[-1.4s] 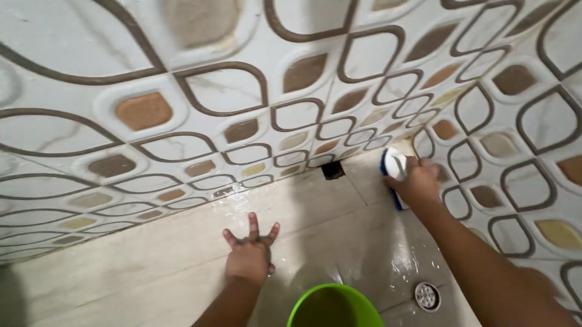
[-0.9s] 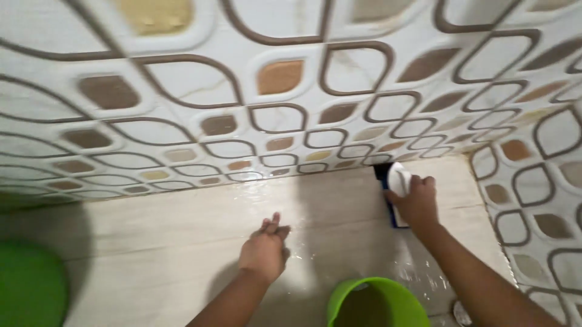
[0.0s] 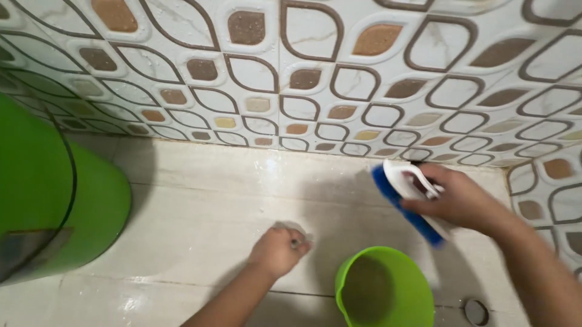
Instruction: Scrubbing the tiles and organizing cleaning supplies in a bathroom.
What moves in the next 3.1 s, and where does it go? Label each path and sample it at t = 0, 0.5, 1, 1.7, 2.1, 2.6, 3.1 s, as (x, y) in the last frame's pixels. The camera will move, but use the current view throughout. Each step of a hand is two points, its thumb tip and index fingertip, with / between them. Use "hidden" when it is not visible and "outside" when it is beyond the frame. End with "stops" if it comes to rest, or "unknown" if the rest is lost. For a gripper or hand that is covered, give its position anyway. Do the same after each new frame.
white scrub brush with blue bristles: (409, 198) (359, 306) (431, 254) (367, 198) (385, 195) (350, 197) (310, 182)
green plastic water dipper: (385, 289) (385, 302) (353, 300) (227, 243) stops
left hand: (311, 246)/(302, 242) (359, 278)/(350, 273) (316, 273)/(316, 266) (199, 213)/(193, 207) (177, 213)/(184, 216) (191, 266)/(180, 239) (190, 266)/(186, 239)
right hand: (401, 211)/(407, 188) outside/(350, 298) (425, 247)/(437, 247) (356, 207)/(378, 185) (371, 197)/(397, 182) (346, 203)/(368, 192) (304, 194)/(321, 168)

